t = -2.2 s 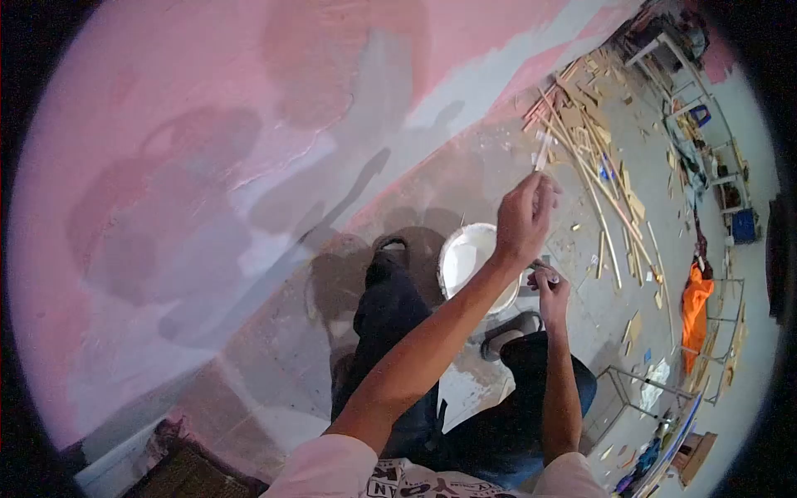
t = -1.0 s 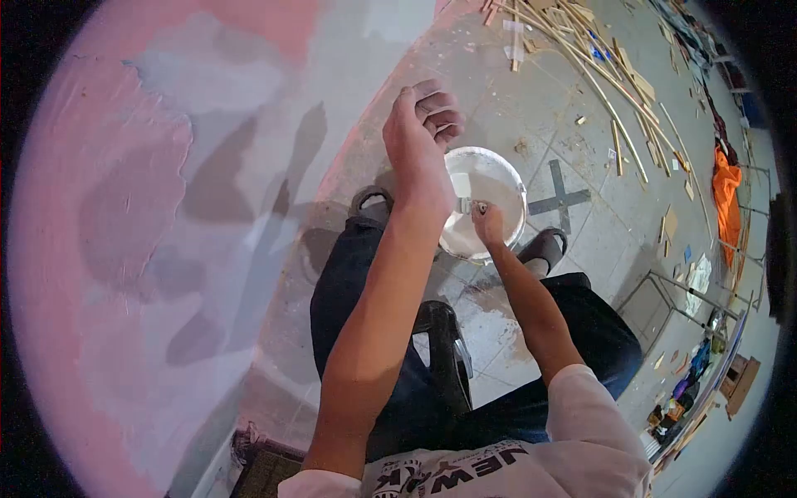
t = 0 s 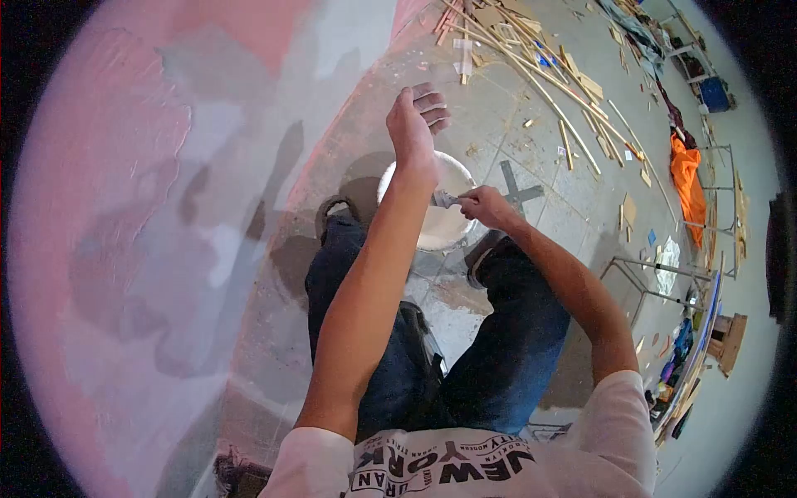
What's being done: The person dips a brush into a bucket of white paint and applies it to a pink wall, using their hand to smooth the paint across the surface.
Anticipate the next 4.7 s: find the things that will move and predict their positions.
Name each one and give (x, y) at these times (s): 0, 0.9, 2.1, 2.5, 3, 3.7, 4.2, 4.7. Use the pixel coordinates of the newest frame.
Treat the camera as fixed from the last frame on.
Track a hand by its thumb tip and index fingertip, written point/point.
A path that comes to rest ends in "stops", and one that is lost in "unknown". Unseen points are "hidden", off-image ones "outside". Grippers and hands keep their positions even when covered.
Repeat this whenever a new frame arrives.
left hand: (409, 89)/(430, 87) (398, 88)/(418, 88) (392, 86)/(415, 84) (388, 83)/(408, 82) (441, 111)/(425, 111) (466, 114)/(451, 113) stops
right hand: (462, 200)/(462, 205) (446, 196)/(449, 193) (451, 188)/(450, 188) (455, 186)/(455, 186) (467, 195)/(465, 200) (484, 222)/(486, 222) stops

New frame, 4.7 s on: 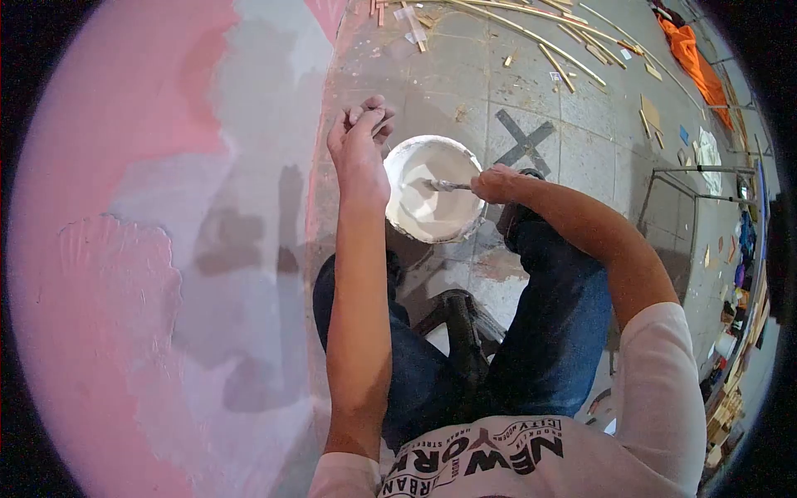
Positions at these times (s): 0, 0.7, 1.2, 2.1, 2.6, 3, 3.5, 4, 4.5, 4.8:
paintbrush: (448, 186) (463, 192) (432, 173) hidden (161, 152) (161, 151) (235, 154) (226, 154) (102, 160) (217, 171)
left hand: (379, 111)/(360, 120) (367, 113)/(348, 122) (326, 126)/(309, 138) (220, 193)/(208, 185) (144, 263)/(138, 255) (147, 257)/(144, 249) (147, 257)/(145, 247) (148, 255)/(146, 244) (146, 252)/(144, 242) (143, 259)/(140, 250)
right hand: (484, 192)/(486, 192) (485, 194)/(486, 193) (456, 161)/(451, 165) outside (190, 161)/(169, 146) (190, 157)/(167, 146) (259, 157)/(239, 154) (254, 159)/(232, 154) (127, 161)/(110, 153) (237, 169)/(220, 163)

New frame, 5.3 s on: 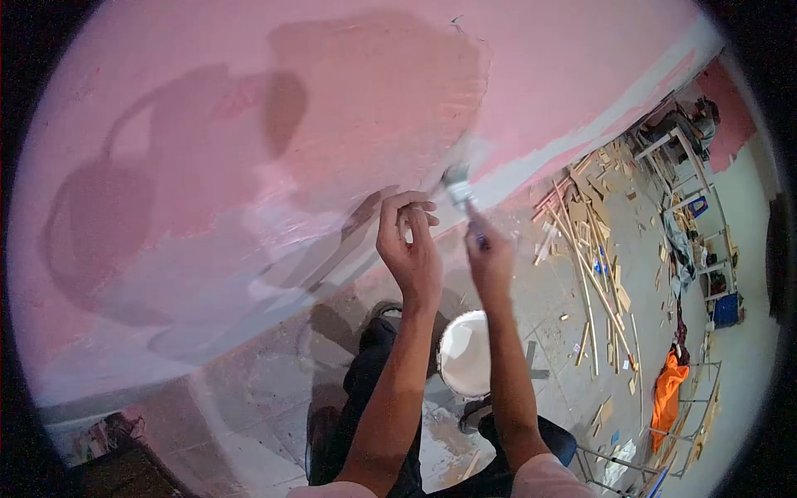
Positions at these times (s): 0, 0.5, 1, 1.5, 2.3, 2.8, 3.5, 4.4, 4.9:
paintbrush: (464, 198) (500, 176) (461, 233) (545, 181) (516, 165) (476, 205) (452, 223) (488, 242) (600, 378)
left hand: (415, 207)/(425, 201) (410, 205)/(420, 198) (410, 203)/(419, 198) (422, 208)/(433, 203) (434, 209)/(443, 205) (441, 210)/(451, 207) (445, 224)/(455, 217) (433, 218)/(433, 204) (546, 306)/(554, 290)
right hand: (475, 231)/(475, 206) (516, 212)/(520, 184) (472, 253)/(469, 235) (538, 215)/(553, 191) (535, 191)/(534, 170) (488, 228)/(484, 211) (461, 247)/(457, 233) (492, 262)/(491, 243) (597, 402)/(605, 385)

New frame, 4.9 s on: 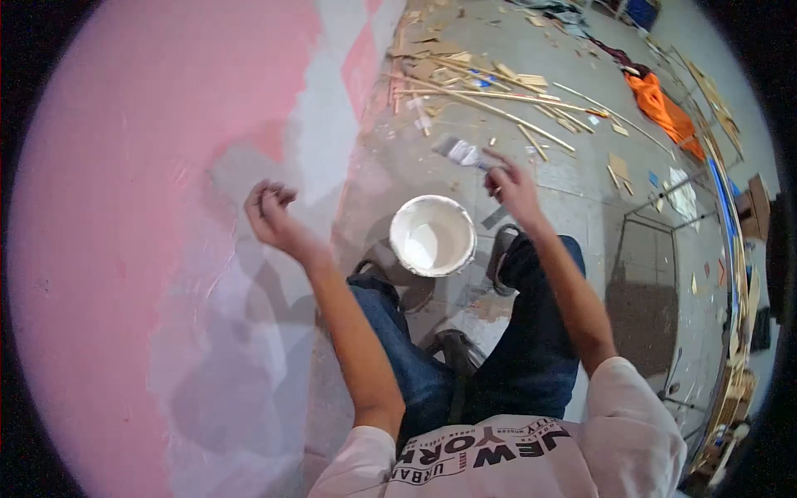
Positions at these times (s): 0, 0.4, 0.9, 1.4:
paintbrush: (470, 154) (495, 172) (532, 170) (568, 165)
left hand: (265, 194)/(267, 181) (320, 315)/(317, 312) (361, 396)/(358, 392) (325, 293)/(323, 289)
right hand: (492, 172)/(485, 153) (514, 202)/(511, 178) (542, 191)/(535, 173) (587, 198)/(572, 176)

